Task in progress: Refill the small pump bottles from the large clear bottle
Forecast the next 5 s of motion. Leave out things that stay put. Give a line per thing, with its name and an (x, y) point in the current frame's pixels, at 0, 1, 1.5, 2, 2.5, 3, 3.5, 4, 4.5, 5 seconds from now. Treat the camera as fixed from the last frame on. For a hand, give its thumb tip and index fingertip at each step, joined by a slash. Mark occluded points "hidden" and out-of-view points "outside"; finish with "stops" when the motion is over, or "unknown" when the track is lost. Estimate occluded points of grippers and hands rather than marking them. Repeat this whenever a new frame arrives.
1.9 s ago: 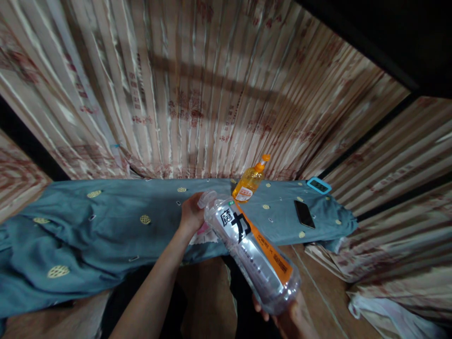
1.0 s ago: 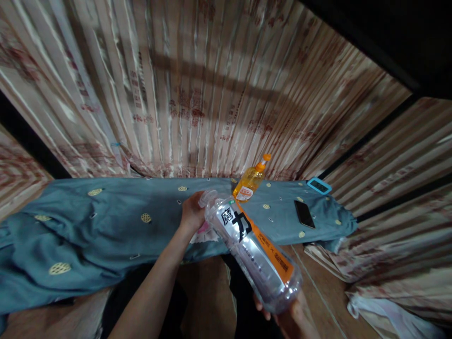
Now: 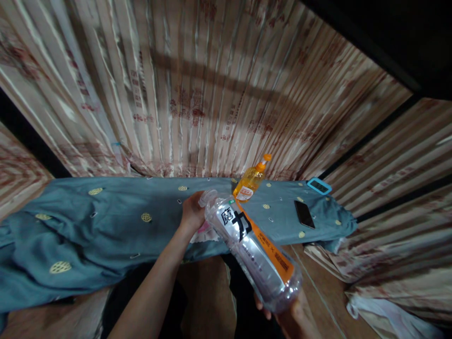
right hand: (294, 296)/(267, 277) (295, 297)/(267, 275) (296, 298)/(266, 274) (295, 307)/(267, 277) (286, 308)/(264, 273) (286, 307)/(266, 276) (285, 311)/(263, 279) (288, 324)/(261, 276) (279, 320)/(261, 281) (281, 318)/(262, 279)

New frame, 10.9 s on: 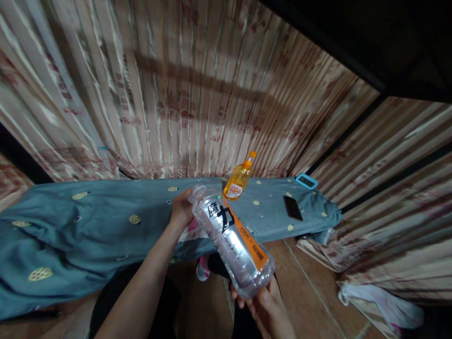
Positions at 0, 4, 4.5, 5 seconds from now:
large clear bottle with orange label: (232, 241) (230, 245) (235, 247) (240, 249)
right hand: (257, 290)/(247, 270) (258, 299)/(241, 273) unknown

